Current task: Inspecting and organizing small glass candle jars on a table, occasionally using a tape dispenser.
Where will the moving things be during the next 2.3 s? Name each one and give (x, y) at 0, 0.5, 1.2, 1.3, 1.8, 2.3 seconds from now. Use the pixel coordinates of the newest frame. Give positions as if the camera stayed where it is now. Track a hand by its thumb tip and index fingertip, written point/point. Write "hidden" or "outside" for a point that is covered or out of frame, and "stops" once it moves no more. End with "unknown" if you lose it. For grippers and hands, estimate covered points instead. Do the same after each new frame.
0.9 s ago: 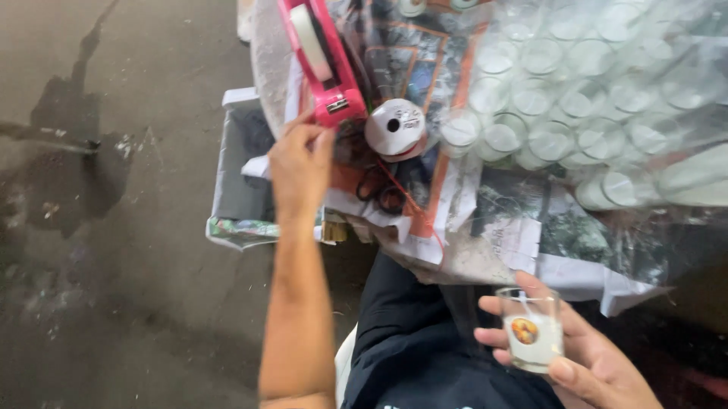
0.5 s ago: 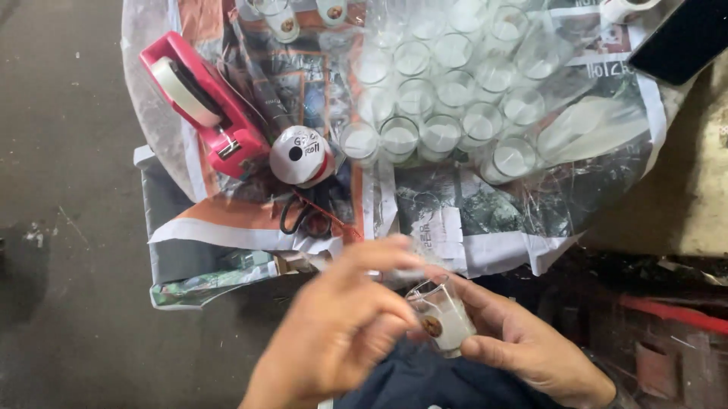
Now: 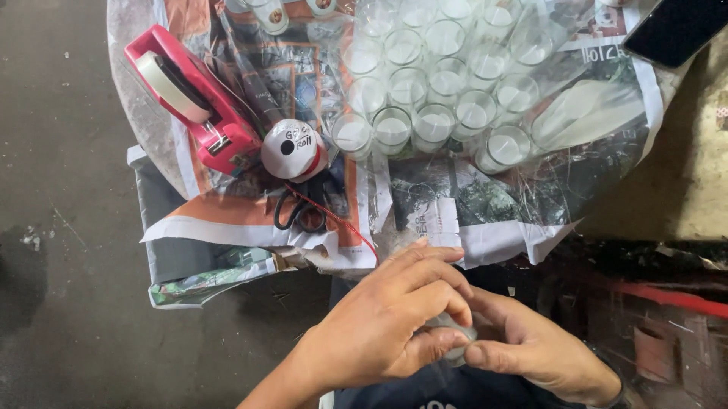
small glass candle jar with round sticker: (454, 337) (452, 316) (456, 290) (463, 293) (520, 326) (505, 306)
clear plastic wrapper bag: (404, 248) (406, 242) (404, 241) (405, 266) (443, 308) (420, 250)
left hand: (462, 340)/(459, 321) (460, 336)/(458, 303) (466, 377)/(473, 294) (454, 370)/(453, 282) (427, 323)/(466, 332) (408, 267)/(437, 225)
right hand: (463, 348)/(426, 293) (457, 343)/(433, 276) (458, 320)/(454, 245) (471, 329)/(452, 244) (539, 361)/(484, 284) (546, 320)/(486, 259)

